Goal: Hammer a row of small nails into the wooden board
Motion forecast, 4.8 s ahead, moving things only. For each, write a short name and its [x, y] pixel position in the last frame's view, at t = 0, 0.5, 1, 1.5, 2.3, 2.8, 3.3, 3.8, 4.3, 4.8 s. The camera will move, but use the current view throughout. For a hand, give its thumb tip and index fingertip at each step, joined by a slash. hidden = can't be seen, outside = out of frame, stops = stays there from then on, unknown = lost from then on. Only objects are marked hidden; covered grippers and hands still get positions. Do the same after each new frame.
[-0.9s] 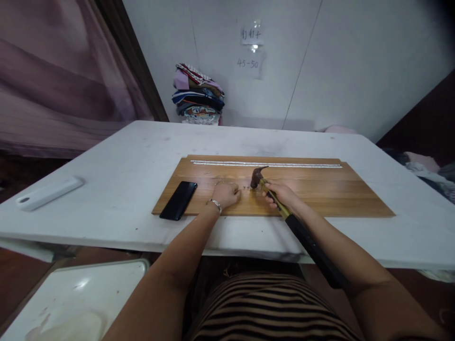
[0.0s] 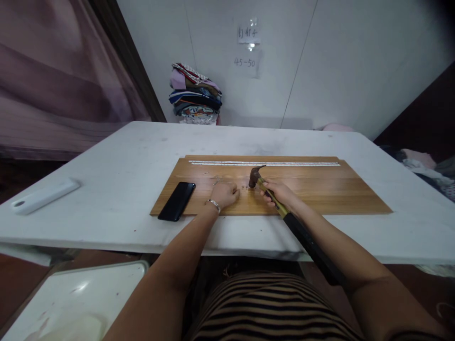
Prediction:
claw hammer with yellow and black handle: [286, 215] [285, 215] [284, 216] [284, 215] [283, 215] [270, 205] [246, 211] [221, 217] stops
left hand: [237, 191]/[234, 197] [237, 191]/[234, 196] [237, 190]/[234, 196] [237, 191]/[234, 195] [236, 190]/[233, 196] [258, 165]/[255, 180] unknown
right hand: [258, 184]/[260, 184] [257, 184]/[260, 184] [256, 185]/[260, 185] [257, 185]/[259, 185] [257, 184]/[260, 186] [252, 177]/[251, 173] [287, 174]/[283, 172] [303, 177]/[302, 179] stops

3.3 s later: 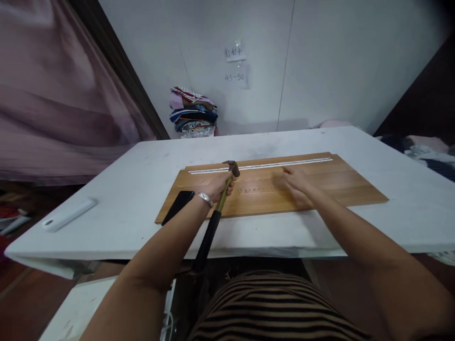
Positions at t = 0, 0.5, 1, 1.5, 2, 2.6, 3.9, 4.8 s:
claw hammer with yellow and black handle: [241, 212] [219, 220] stops
right hand: [280, 174]/[277, 173] [299, 176]/[299, 178] stops

